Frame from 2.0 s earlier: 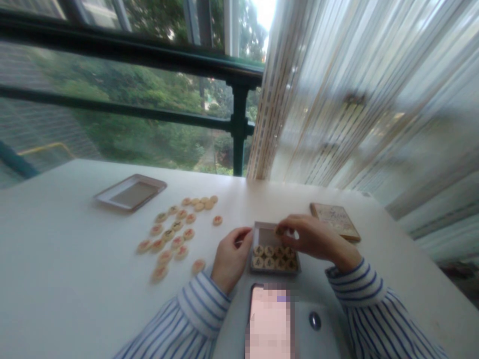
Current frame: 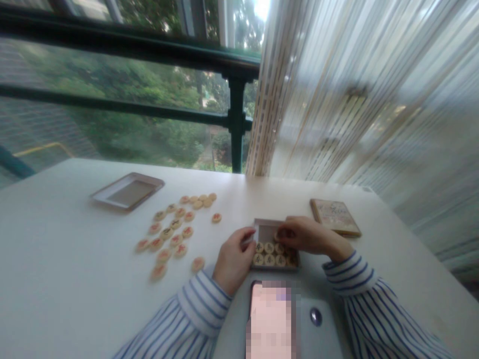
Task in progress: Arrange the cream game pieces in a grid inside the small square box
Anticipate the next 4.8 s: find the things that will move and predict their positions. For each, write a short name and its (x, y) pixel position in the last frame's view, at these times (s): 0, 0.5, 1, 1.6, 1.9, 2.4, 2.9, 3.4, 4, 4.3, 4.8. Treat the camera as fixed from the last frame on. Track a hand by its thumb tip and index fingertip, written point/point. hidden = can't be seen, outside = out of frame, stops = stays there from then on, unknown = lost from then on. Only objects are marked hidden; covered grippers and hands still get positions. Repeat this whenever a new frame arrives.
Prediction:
left hand: (255, 243)/(256, 230) (255, 242)/(256, 231) (255, 243)/(256, 231) (255, 242)/(256, 230) (255, 243)/(256, 230) (255, 243)/(256, 231) (255, 243)/(256, 231) (255, 237)/(253, 229) (252, 234)/(251, 229) (248, 232)/(247, 226) (239, 234)/(239, 227)
right hand: (282, 241)/(280, 240) (285, 239)/(277, 238) (285, 240)/(279, 241) (285, 240)/(279, 240) (285, 240)/(279, 241) (285, 240)/(278, 240) (287, 232)/(279, 229) (286, 221)/(279, 218) (284, 223)/(276, 220) (283, 224)/(275, 221) (276, 226)/(268, 224)

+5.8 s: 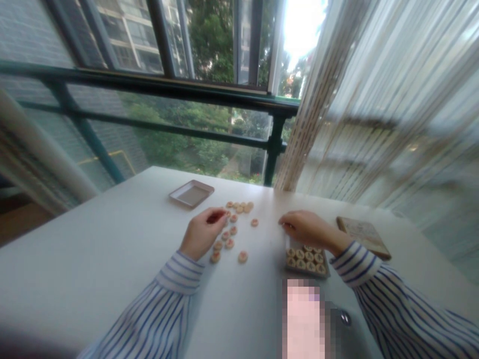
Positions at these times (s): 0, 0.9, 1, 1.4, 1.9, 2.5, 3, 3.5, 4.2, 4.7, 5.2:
round cream game piece with dark character: hidden hidden hidden hidden hidden (216, 224) (218, 220) (223, 221) (243, 227) (258, 229) (274, 231)
left hand: (229, 219)/(228, 215) (219, 232)/(220, 223) (219, 232)/(221, 223) (220, 232)/(222, 224) (220, 231)/(222, 223) (220, 229)/(221, 217) (222, 226)/(221, 217) (227, 228)/(228, 217) (245, 230)/(245, 219) (258, 233)/(259, 222) (273, 235)/(275, 224)
right hand: (287, 227)/(280, 227) (242, 224)/(245, 229) (240, 225)/(242, 230) (234, 226)/(237, 230) (234, 227)/(235, 230) (237, 226)/(240, 230) (244, 226)/(245, 230) (253, 223)/(251, 226) (274, 222)/(268, 222) (285, 225)/(281, 226) (295, 229)/(291, 231)

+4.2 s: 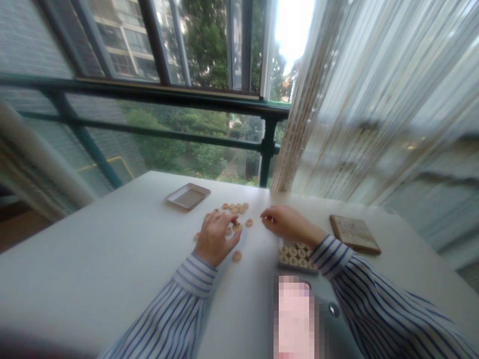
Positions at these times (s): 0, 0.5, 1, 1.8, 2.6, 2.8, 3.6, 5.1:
round cream game piece with dark character: (237, 226) (250, 228) (266, 230) (280, 229) (282, 234) (281, 234) (284, 234) (290, 233)
left hand: (238, 229)/(238, 219) (251, 232)/(252, 221) (265, 233)/(268, 223) (280, 234)/(282, 223) (284, 239)/(284, 229) (284, 239)/(282, 230) (282, 233)/(281, 232) (276, 229)/(275, 227)
right hand: (266, 221)/(261, 221) (277, 223)/(274, 225) (286, 227)/(283, 229) (293, 229)/(289, 232) (288, 235)/(283, 234) (288, 236)/(283, 235) (286, 240)/(281, 234) (292, 238)/(290, 234)

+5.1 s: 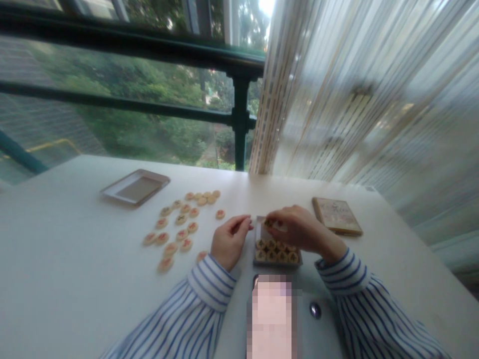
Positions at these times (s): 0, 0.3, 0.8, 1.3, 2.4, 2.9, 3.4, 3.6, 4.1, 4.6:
round cream game piece with dark character: (269, 224) (270, 227) (269, 231) stops
right hand: (270, 231)/(268, 226) (271, 234)/(271, 229) (271, 235)/(273, 233) (271, 235)/(273, 233) (273, 235)/(273, 235) (274, 236)/(273, 235) (275, 236)/(273, 236) (275, 237)/(273, 236) (275, 236)/(273, 236) (277, 233)/(274, 230)

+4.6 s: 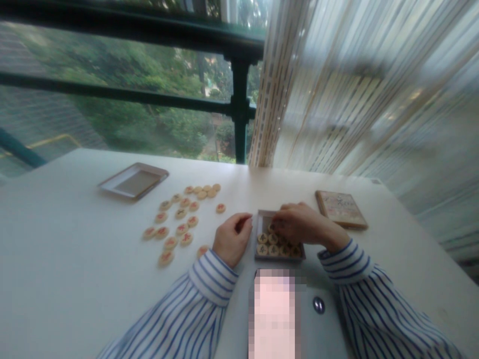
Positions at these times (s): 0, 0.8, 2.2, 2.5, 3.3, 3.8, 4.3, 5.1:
left hand: (251, 222)/(252, 217) (251, 222)/(253, 217) (252, 222)/(253, 218) (252, 222)/(252, 218) (253, 222)/(254, 218) (252, 223)/(253, 219) (252, 222)/(254, 219) (196, 204)/(198, 201)
right hand: (278, 227)/(276, 224) (279, 230)/(276, 229) (278, 229)/(275, 226) (283, 210)/(280, 212) (286, 214)/(279, 213) (284, 214)/(282, 217) (280, 216)/(281, 220) (260, 213)/(259, 217)

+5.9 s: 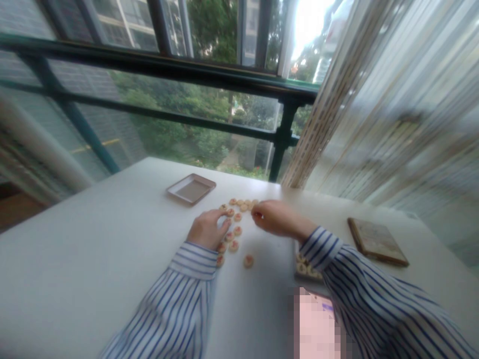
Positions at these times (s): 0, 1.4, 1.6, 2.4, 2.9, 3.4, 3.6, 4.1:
round cream game piece with dark character: hidden (226, 219) (226, 218) (228, 211) (237, 211) (250, 215) (257, 217) (277, 220)
left hand: (229, 221)/(230, 214) (228, 223)/(230, 216) (227, 222)/(229, 215) (231, 217)/(230, 209) (238, 217)/(238, 207) (251, 220)/(252, 209) (259, 221)/(259, 209) (279, 226)/(280, 214)
right hand: (258, 217)/(257, 221) (243, 220)/(244, 225) (245, 219)/(245, 224) (256, 219)/(256, 224) (268, 218)/(264, 221) (283, 220)/(276, 220) (288, 221)/(280, 219) (300, 223)/(292, 219)

